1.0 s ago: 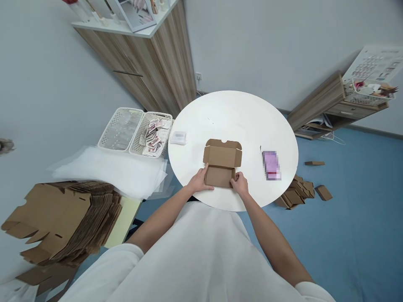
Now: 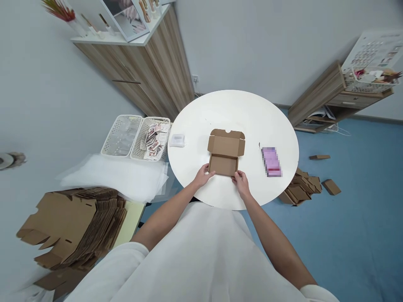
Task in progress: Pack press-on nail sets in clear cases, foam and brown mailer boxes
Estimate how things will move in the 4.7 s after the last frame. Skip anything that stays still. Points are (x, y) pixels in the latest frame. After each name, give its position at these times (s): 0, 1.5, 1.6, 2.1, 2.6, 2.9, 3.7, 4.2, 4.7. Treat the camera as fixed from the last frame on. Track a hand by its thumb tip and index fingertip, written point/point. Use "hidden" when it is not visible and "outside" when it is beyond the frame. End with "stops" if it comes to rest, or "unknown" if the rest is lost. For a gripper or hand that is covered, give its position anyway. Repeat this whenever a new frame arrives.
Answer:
brown cardboard mailer box: (225, 154) (225, 150) (225, 150) (225, 150) (225, 150) (225, 150) (222, 159) (219, 162) (216, 169)
white foam-wrapped nail case: (178, 140) (176, 140) (178, 139) (189, 152) (221, 164) (222, 165) (218, 171) stops
left hand: (214, 172)/(211, 164) (179, 145)/(173, 143) (179, 145)/(174, 143) (184, 157)/(188, 155) (215, 166)/(214, 161) (216, 170)/(217, 166) (206, 172)/(208, 168) (197, 148)/(206, 151) (194, 157)/(206, 161)

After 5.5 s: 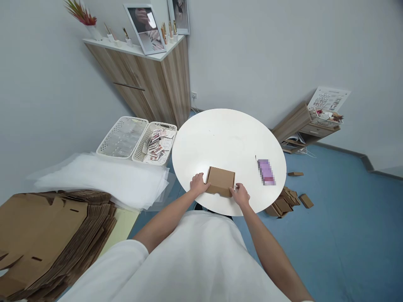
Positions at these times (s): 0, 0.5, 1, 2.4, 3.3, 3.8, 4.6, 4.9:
brown cardboard mailer box: (220, 182) (219, 182) (221, 176) (220, 175) (221, 179) (223, 187) (240, 208) (268, 210)
left hand: (209, 184)/(204, 175) (206, 193)/(209, 178) (208, 173)/(208, 174) (209, 167)/(208, 167) (209, 185)/(208, 180) (212, 182)/(209, 177) (263, 187)/(256, 191) (304, 200)/(293, 198)
right hand: (232, 188)/(236, 185) (230, 197)/(232, 186) (235, 176)/(232, 179) (234, 174)/(231, 174) (231, 188)/(232, 185) (239, 190)/(241, 187) (281, 203)/(275, 208) (327, 222)/(319, 221)

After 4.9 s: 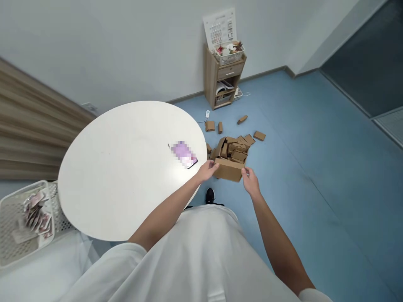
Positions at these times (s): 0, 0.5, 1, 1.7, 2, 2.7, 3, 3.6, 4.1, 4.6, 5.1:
brown cardboard mailer box: (229, 170) (217, 174) (217, 174) hidden hidden hidden hidden hidden hidden hidden hidden
card of dark red press-on nails: hidden hidden hidden hidden hidden hidden (3, 223) (10, 223) outside (77, 226) (110, 209)
left hand: (218, 165)/(215, 164) (220, 163)/(216, 159) (157, 185)/(156, 182) (83, 254)/(92, 247) (68, 264)/(77, 256) (8, 264)/(13, 257) (14, 234)/(16, 227) (17, 230)/(16, 222) outside/(10, 241) (63, 233)/(77, 226) (95, 218)/(105, 209)
right hand: (243, 170)/(242, 169) (250, 166)/(247, 166) (195, 162)/(197, 158) (95, 226)/(105, 219) (81, 231)/(89, 225) (26, 247)/(36, 240) (15, 230)/(25, 218) (9, 228)/(25, 214) (3, 249)/(19, 236) (80, 220)/(91, 212) (114, 207)/(122, 204)

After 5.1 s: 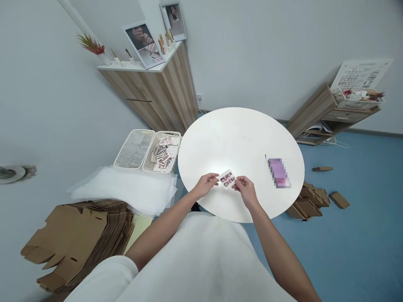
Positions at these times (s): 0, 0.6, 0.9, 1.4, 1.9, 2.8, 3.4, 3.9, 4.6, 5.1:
card of dark red press-on nails: (227, 179) (223, 188) (225, 188) (224, 185) (203, 173) (190, 167) (189, 160) stops
left hand: (218, 178)/(220, 175) (219, 182)/(222, 182) (220, 185)/(222, 177) (217, 195)/(221, 175) (197, 181)/(199, 166) (187, 177)/(186, 165) (185, 174)/(183, 162) (187, 192)/(187, 184) (146, 187)/(144, 181) (126, 171)/(127, 165)
right hand: (235, 180)/(235, 181) (230, 199)/(232, 181) (232, 199)/(233, 181) (230, 196)/(231, 179) (206, 180)/(207, 169) (191, 174)/(197, 165) (190, 168)/(195, 162) (210, 186)/(211, 184) (165, 180)/(165, 178) (136, 165)/(136, 162)

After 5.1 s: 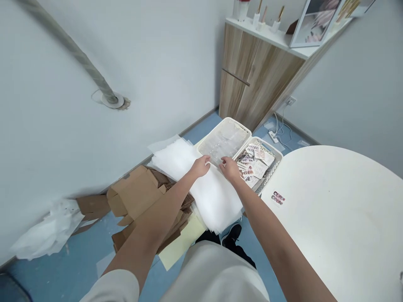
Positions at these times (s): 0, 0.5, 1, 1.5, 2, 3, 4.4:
clear hinged plastic case: (215, 160) (214, 157) (266, 197) outside outside outside outside
left hand: (209, 165)/(210, 158) (210, 159)/(210, 151) (261, 196)/(257, 187) outside/(347, 283) outside outside/(369, 300) outside/(366, 287)
right hand: (221, 166)/(220, 161) (218, 159)/(218, 155) (282, 209)/(280, 204) outside outside outside outside

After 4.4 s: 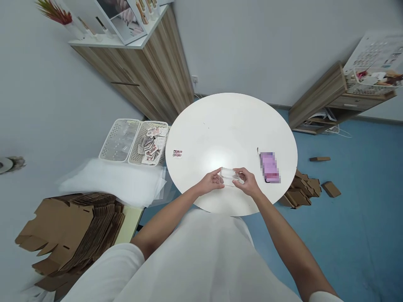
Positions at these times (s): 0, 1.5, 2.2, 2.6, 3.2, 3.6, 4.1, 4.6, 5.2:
card of dark red press-on nails: (177, 154) (177, 154) (177, 154) (177, 154) (177, 154) (177, 154) (178, 154) (178, 154) (183, 163)
clear hinged plastic case: (229, 175) (220, 182) (221, 177) (222, 171) stops
left hand: (224, 187)/(223, 169) (213, 193)/(213, 185) (215, 193)/(215, 184) (217, 186)/(214, 178) (191, 184)/(190, 179) (175, 170)/(176, 164) (174, 159)/(175, 148) (174, 159)/(177, 149) (181, 169)/(180, 154)
right hand: (233, 183)/(235, 175) (223, 194)/(225, 187) (224, 192)/(227, 186) (227, 185)/(228, 180) (227, 186)/(226, 182) (203, 180)/(203, 178) (183, 160)/(186, 150) (183, 160)/(185, 151) (188, 171)/(191, 158)

